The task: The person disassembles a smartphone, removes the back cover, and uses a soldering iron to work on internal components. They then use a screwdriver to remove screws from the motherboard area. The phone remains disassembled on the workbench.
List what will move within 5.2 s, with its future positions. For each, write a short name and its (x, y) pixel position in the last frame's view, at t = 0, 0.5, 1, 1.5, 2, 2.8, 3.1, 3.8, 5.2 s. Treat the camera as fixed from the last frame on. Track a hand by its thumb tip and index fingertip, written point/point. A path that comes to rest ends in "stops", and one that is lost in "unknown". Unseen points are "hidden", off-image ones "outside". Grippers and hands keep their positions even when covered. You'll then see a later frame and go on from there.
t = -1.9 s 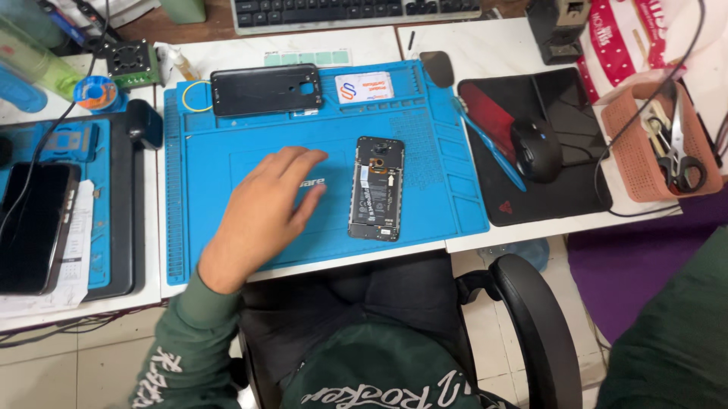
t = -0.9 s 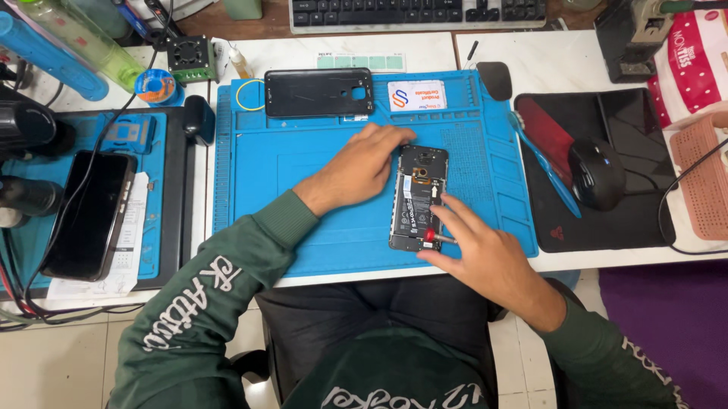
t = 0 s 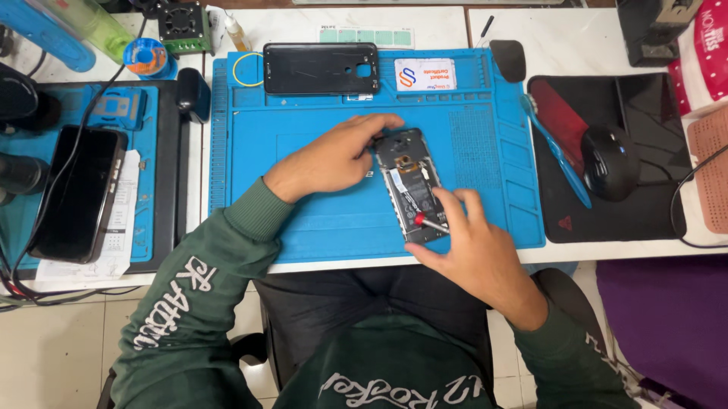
opened smartphone with exposed battery: (412, 186) (417, 172) (410, 176) (424, 189) stops
red-capped precision screwdriver: (440, 227) (472, 169) (467, 109) (480, 69) (614, 110) outside outside outside outside
left hand: (365, 157)/(401, 119) (360, 208)/(392, 130) (359, 213)/(386, 140) (382, 186)/(390, 129) (348, 118)/(352, 85) (332, 111)/(334, 84) (334, 113)/(339, 87) (339, 117)/(344, 90) (244, 92)/(248, 82)
right hand: (413, 250)/(439, 194) (469, 200)/(438, 148) (460, 116)/(448, 130) (452, 89)/(456, 78) outside outside outside (727, 150)/outside outside

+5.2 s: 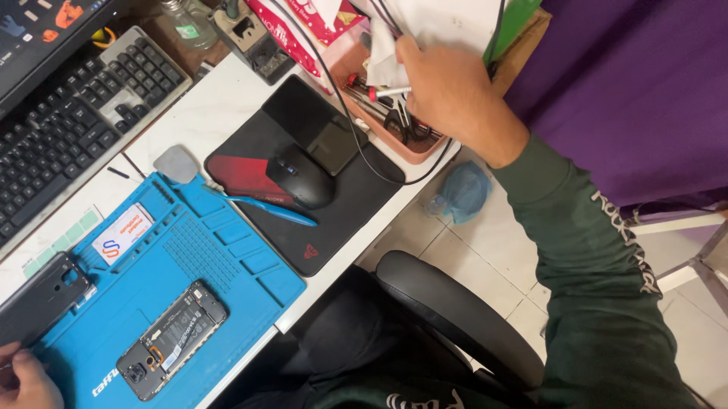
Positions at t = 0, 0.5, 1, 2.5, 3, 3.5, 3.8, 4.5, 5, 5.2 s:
opened smartphone with exposed battery: (173, 340) (173, 340) (173, 340) (156, 346) (137, 351) stops
red-capped precision screwdriver: (400, 90) (368, 88) (403, 5) (169, 327) (100, 283) (128, 285) (128, 289) (124, 304) (93, 338) (88, 333)
metal tweezers: hidden hidden (399, 61) (39, 350) (31, 395) (27, 371) (25, 366) (32, 384) stops
black phone back cover: (36, 304) (36, 304) (36, 304) (36, 304) (36, 304) (11, 321) (1, 326) outside stops
left hand: (21, 354)/(19, 342) (24, 349)/(27, 348) (32, 356)/(32, 351) (40, 357)/(35, 335) (52, 347)/(52, 342) (47, 324)/(38, 324) (45, 317)/(37, 316) (56, 342)/(51, 338) (65, 337)/(66, 331) (64, 340)/(66, 334)
right hand: (409, 91)/(406, 60) (372, 92)/(358, 85) (400, 27)/(398, 24) (199, 365)/(155, 319) (103, 307)/(122, 299) (142, 302)/(114, 275) (148, 306)/(97, 249) (147, 314)/(91, 286) (123, 347)/(64, 341) (107, 343)/(58, 334)

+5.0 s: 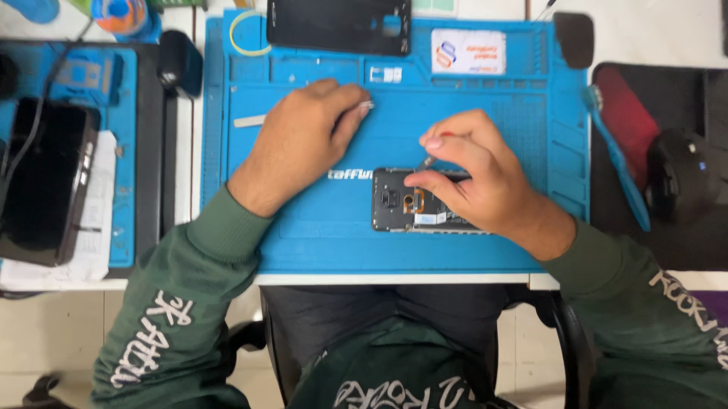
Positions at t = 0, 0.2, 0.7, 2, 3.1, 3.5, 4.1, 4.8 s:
metal tweezers: (304, 114) (301, 117) (305, 110) (350, 114) (354, 117) (353, 117) (354, 120) (337, 135)
left hand: (364, 112)/(363, 104) (364, 114)/(363, 107) (351, 113)/(357, 97) (356, 119)/(360, 100) (358, 123)/(362, 103) (358, 125)/(362, 103) (359, 125)/(368, 105) (370, 154)/(389, 139)
right hand: (414, 183)/(440, 148) (415, 168)/(445, 136) (430, 165)/(441, 135) (446, 159)/(448, 133) (435, 164)/(437, 138) (435, 161)/(439, 134) (428, 169)/(437, 135) (414, 173)/(427, 121)

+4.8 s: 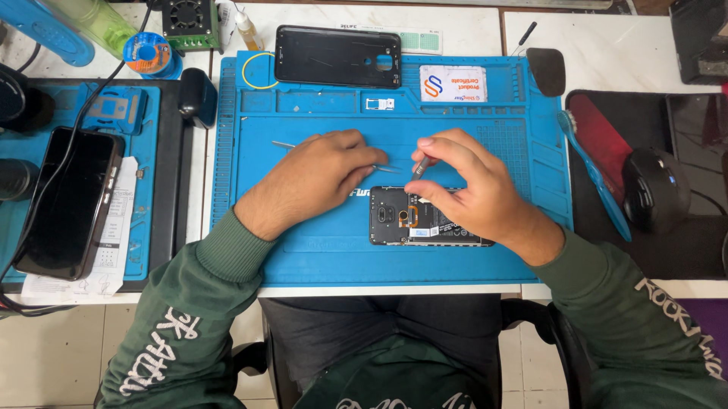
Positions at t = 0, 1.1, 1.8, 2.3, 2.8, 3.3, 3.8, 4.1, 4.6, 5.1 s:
red-capped precision screwdriver: (421, 166) (420, 167) (419, 168) (468, 122) (463, 118) (470, 107) outside outside outside (404, 184)
metal tweezers: (339, 157) (342, 169) (343, 170) (336, 162) (308, 105) (312, 110) (314, 115) (312, 116) (344, 118) (330, 139)
left hand: (369, 173)/(386, 160) (375, 192)/(390, 185) (375, 193)/(392, 186) (370, 179)/(387, 173) (342, 106)/(353, 94) (349, 108)/(357, 97) (349, 116)/(358, 104) (349, 119)/(357, 107) (348, 121)/(355, 108) (357, 134)/(346, 136)
right hand: (409, 189)/(418, 141) (420, 175)/(423, 137) (419, 176)/(420, 138) (463, 133)/(494, 85) (453, 127)/(481, 78) (462, 120)/(474, 62) (564, 9)/outside (563, 9)/outside outside (398, 196)/(394, 174)

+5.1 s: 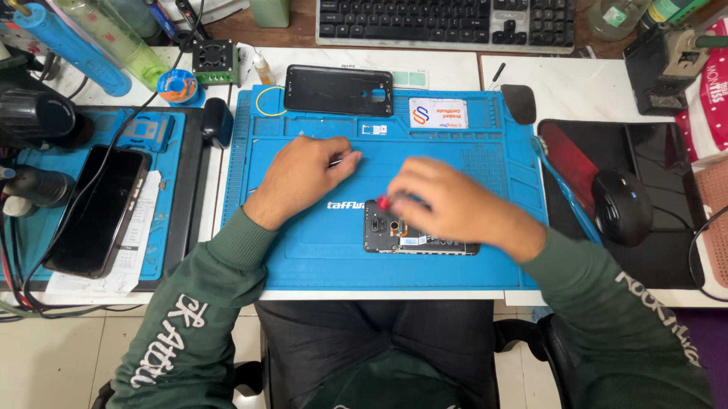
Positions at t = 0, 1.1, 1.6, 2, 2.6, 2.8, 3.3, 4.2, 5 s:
red-capped precision screwdriver: (398, 201) (404, 194) (442, 136) (422, 147) (414, 165) (415, 164) (410, 166) (399, 174) (399, 175)
metal tweezers: (333, 162) (331, 169) (312, 178) (312, 177) (314, 179) (314, 181) (312, 183) (329, 171) (350, 172)
left hand: (357, 158)/(347, 161) (365, 162)/(354, 164) (367, 165)/(358, 167) (367, 167)/(358, 169) (368, 171)/(358, 172) (368, 171)/(358, 173) (367, 170)/(359, 171) (367, 172)/(374, 162) (361, 180)/(378, 161)
right hand: (393, 211)/(389, 192) (400, 199)/(408, 195) (420, 148)/(428, 136) (407, 165)/(418, 128) (400, 186)/(422, 118) (401, 183)/(424, 119) (399, 185)/(420, 123) (397, 184)/(392, 154) (409, 175)/(398, 147)

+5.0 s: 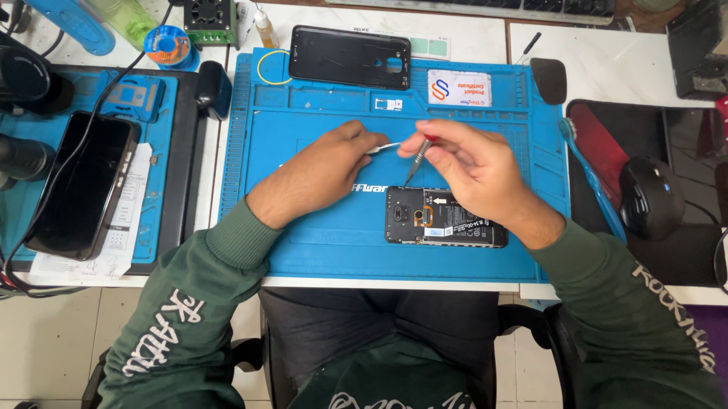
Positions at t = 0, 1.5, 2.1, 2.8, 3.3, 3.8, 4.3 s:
red-capped precision screwdriver: (417, 160) (422, 166) (422, 165) (421, 166) (420, 166) (423, 159) (456, 133)
metal tweezers: (362, 153) (344, 171) stops
left hand: (373, 163)/(393, 143) (373, 186)/(381, 178) stops
right hand: (427, 160)/(418, 129) (427, 173)/(422, 143) (429, 163)/(423, 135) (429, 165)/(423, 137) (420, 173)/(416, 148) (425, 164)/(429, 120) (452, 133)/(478, 83)

